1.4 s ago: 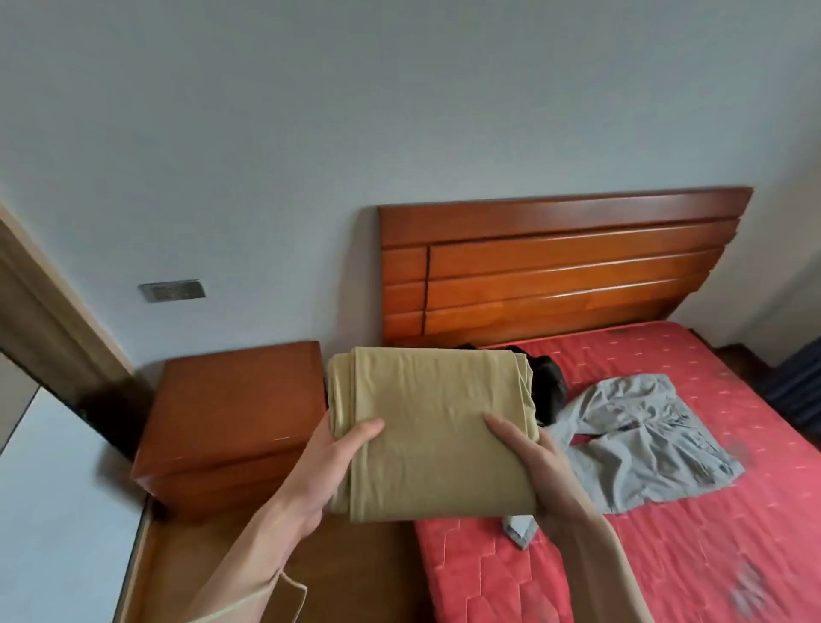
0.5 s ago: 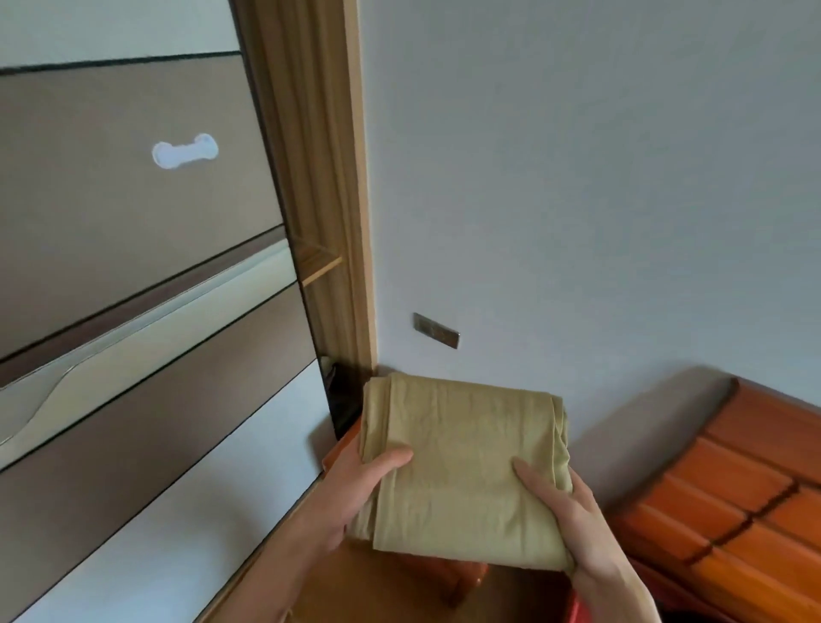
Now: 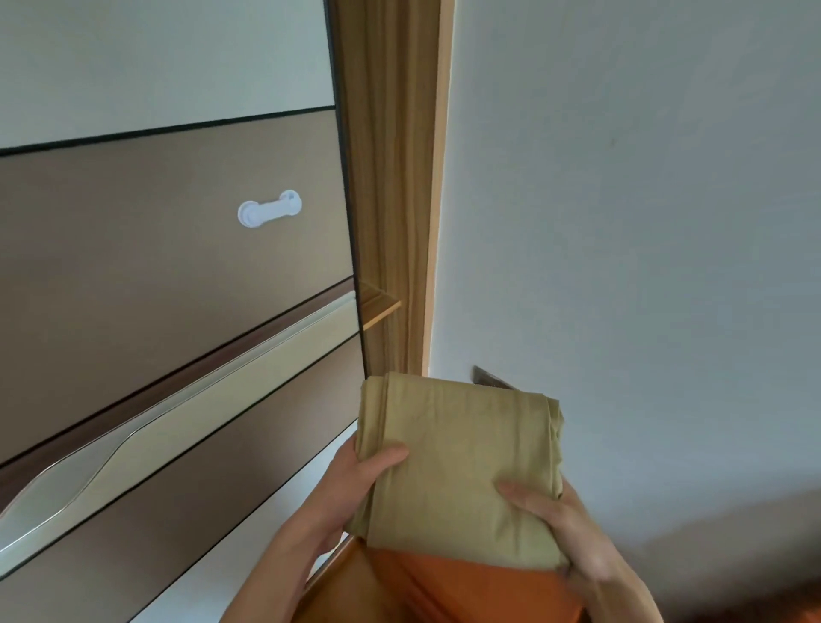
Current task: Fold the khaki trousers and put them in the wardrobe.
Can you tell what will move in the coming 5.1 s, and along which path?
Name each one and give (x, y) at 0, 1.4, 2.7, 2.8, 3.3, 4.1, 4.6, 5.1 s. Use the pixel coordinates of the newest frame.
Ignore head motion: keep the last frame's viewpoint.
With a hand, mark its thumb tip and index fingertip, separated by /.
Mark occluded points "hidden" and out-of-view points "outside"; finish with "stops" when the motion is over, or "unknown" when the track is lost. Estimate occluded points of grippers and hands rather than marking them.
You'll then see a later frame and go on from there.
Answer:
folded khaki trousers: (459, 470) (460, 319) (348, 359) (339, 361) (300, 385) (273, 395) (247, 373) (248, 336)
sliding wardrobe door: (180, 328) (219, 251) outside outside outside outside (0, 522) (0, 522)
left hand: (411, 447)/(405, 431) (350, 301)/(358, 283) (185, 393)/(177, 373) (162, 407)/(158, 379) (93, 469)/(73, 436) (18, 517)/outside (151, 357)/(216, 381) (209, 334)/(210, 351)
right hand: (494, 492)/(493, 464) (478, 327)/(483, 317) (366, 365)/(377, 356) (356, 368)/(369, 358) (310, 393)/(330, 377) (283, 403)/(308, 379) (270, 370)/(282, 365) (269, 318)/(281, 322)

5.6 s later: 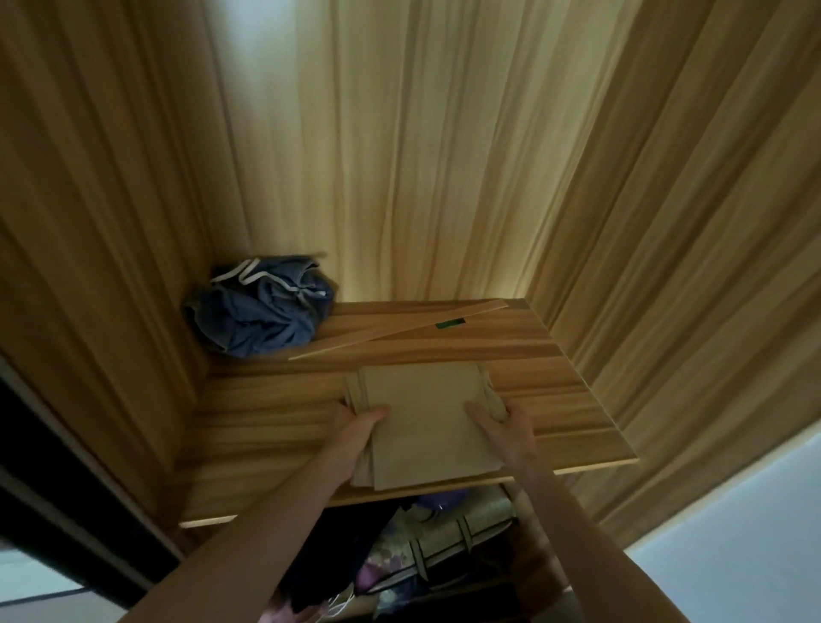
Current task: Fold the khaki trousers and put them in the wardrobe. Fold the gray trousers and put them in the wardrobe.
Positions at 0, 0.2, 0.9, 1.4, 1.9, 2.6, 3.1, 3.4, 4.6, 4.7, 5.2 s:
left hand: (393, 405)/(366, 398) (388, 403)/(358, 390) (402, 430)/(392, 400) (397, 436)/(390, 414) (390, 475)/(388, 427) outside unknown
right hand: (465, 402)/(478, 403) (464, 406)/(474, 405) (445, 428)/(457, 399) (443, 431)/(458, 398) (458, 488)/(495, 444) outside unknown

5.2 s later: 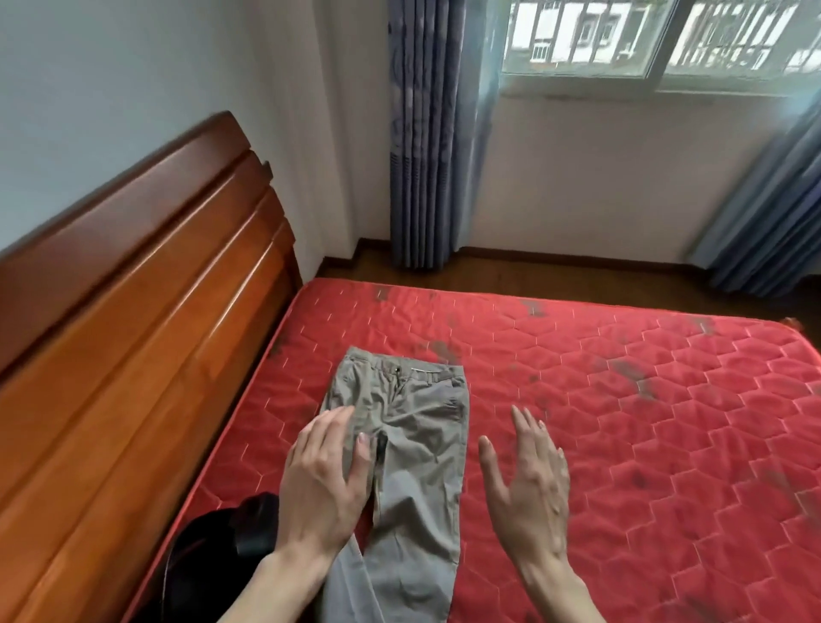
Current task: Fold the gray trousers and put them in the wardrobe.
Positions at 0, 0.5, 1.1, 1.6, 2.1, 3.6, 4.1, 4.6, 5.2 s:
gray trousers: (400, 482) (400, 482) (399, 475) (438, 573) (435, 559) outside hidden hidden hidden
left hand: (364, 434)/(356, 411) (357, 436)/(355, 421) (347, 445)/(341, 448) (409, 574)/(392, 585) (385, 459)/(365, 456) (640, 423)/(636, 405) outside unknown
right hand: (483, 439)/(515, 402) (446, 434)/(466, 420) (458, 460)/(460, 465) (498, 597)/(506, 606) (496, 486)/(524, 484) outside unknown

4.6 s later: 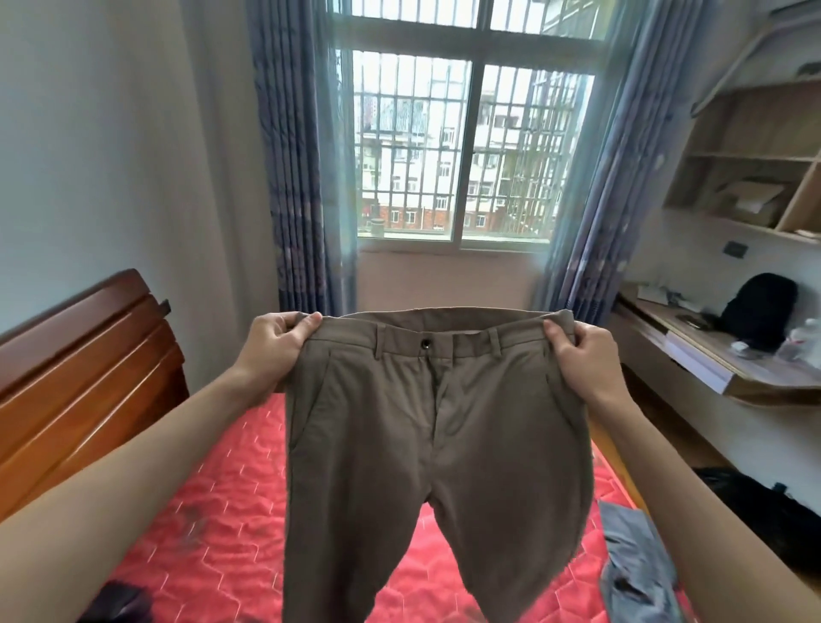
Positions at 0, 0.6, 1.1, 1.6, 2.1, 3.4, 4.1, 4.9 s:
gray trousers: (434, 456) (419, 433) (410, 446) (390, 435) (417, 427) (394, 315) (391, 541) outside
left hand: (318, 313)/(323, 334) (399, 308)/(407, 326) (412, 331)/(406, 341) (362, 313)/(360, 321) (368, 311)/(377, 293) (357, 251)/(360, 241) (349, 618)/(362, 612) outside
right hand: (545, 321)/(543, 343) (435, 328)/(443, 345) (404, 364)/(412, 322) (425, 350)/(432, 351) (438, 315)/(436, 293) (429, 252)/(426, 255) (437, 611)/(425, 608) outside

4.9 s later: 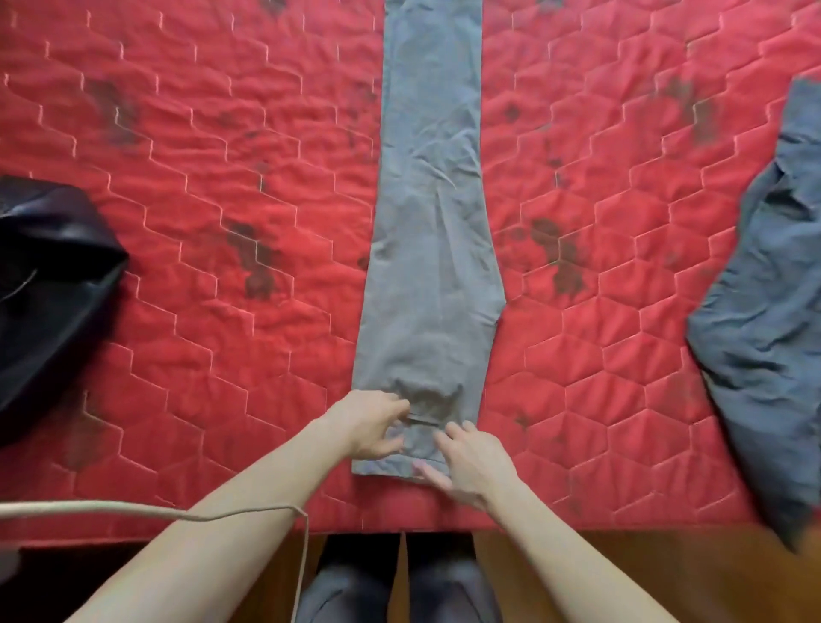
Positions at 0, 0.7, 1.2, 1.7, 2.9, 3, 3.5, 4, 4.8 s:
gray trousers: (430, 257) (429, 288) (429, 288) (427, 294) (433, 264) stops
left hand: (401, 436)/(399, 415) (409, 376)/(411, 344) (345, 403)/(389, 389) (378, 426)/(405, 386) (389, 318)/(390, 314) (385, 318)/(391, 311) (407, 317)/(402, 290) (433, 340)/(434, 295) (382, 330)/(395, 275)
right hand: (419, 461)/(444, 448) (426, 383)/(434, 351) (480, 434)/(446, 397) (468, 416)/(440, 395) (482, 302)/(482, 309) (481, 297)/(483, 314) (487, 308)/(493, 321) (457, 311)/(467, 280) (494, 319)/(469, 287)

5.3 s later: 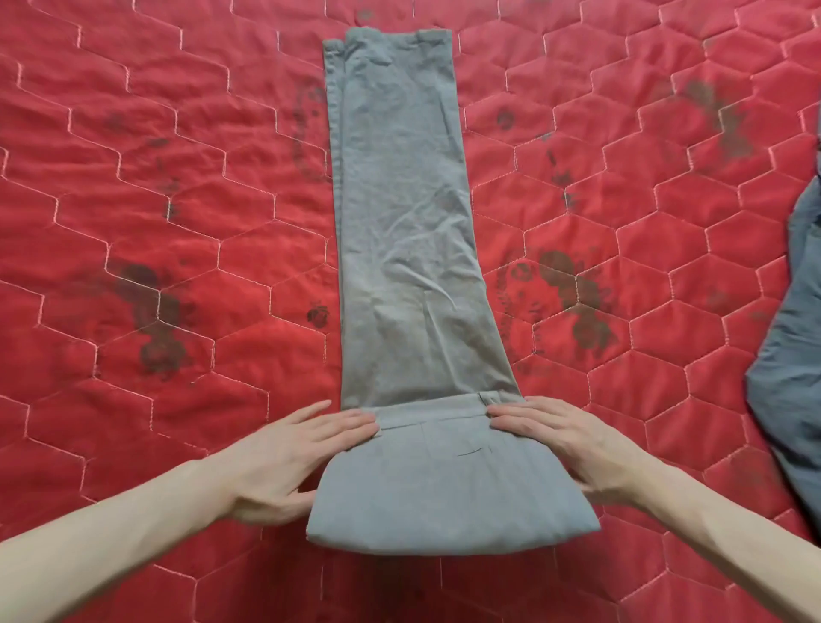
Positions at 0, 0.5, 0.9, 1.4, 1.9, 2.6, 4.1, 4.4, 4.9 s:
gray trousers: (430, 360) (423, 340) (413, 314) (412, 311) (412, 311) (419, 314) (420, 326) (417, 304) (408, 280)
left hand: (344, 480)/(375, 417) (314, 384)/(361, 382) (360, 360)/(344, 337) (402, 361)/(390, 309) (402, 366)/(392, 307) (343, 408)/(365, 330) (341, 369)/(338, 338) (333, 325)/(338, 343) (346, 306)/(337, 298)
right hand: (520, 466)/(488, 418) (517, 385)/(510, 391) (504, 318)/(517, 360) (449, 324)/(460, 282) (448, 328)/(464, 282) (517, 373)/(477, 325) (519, 350)/(501, 336) (524, 297)/(512, 311) (474, 273)/(490, 284)

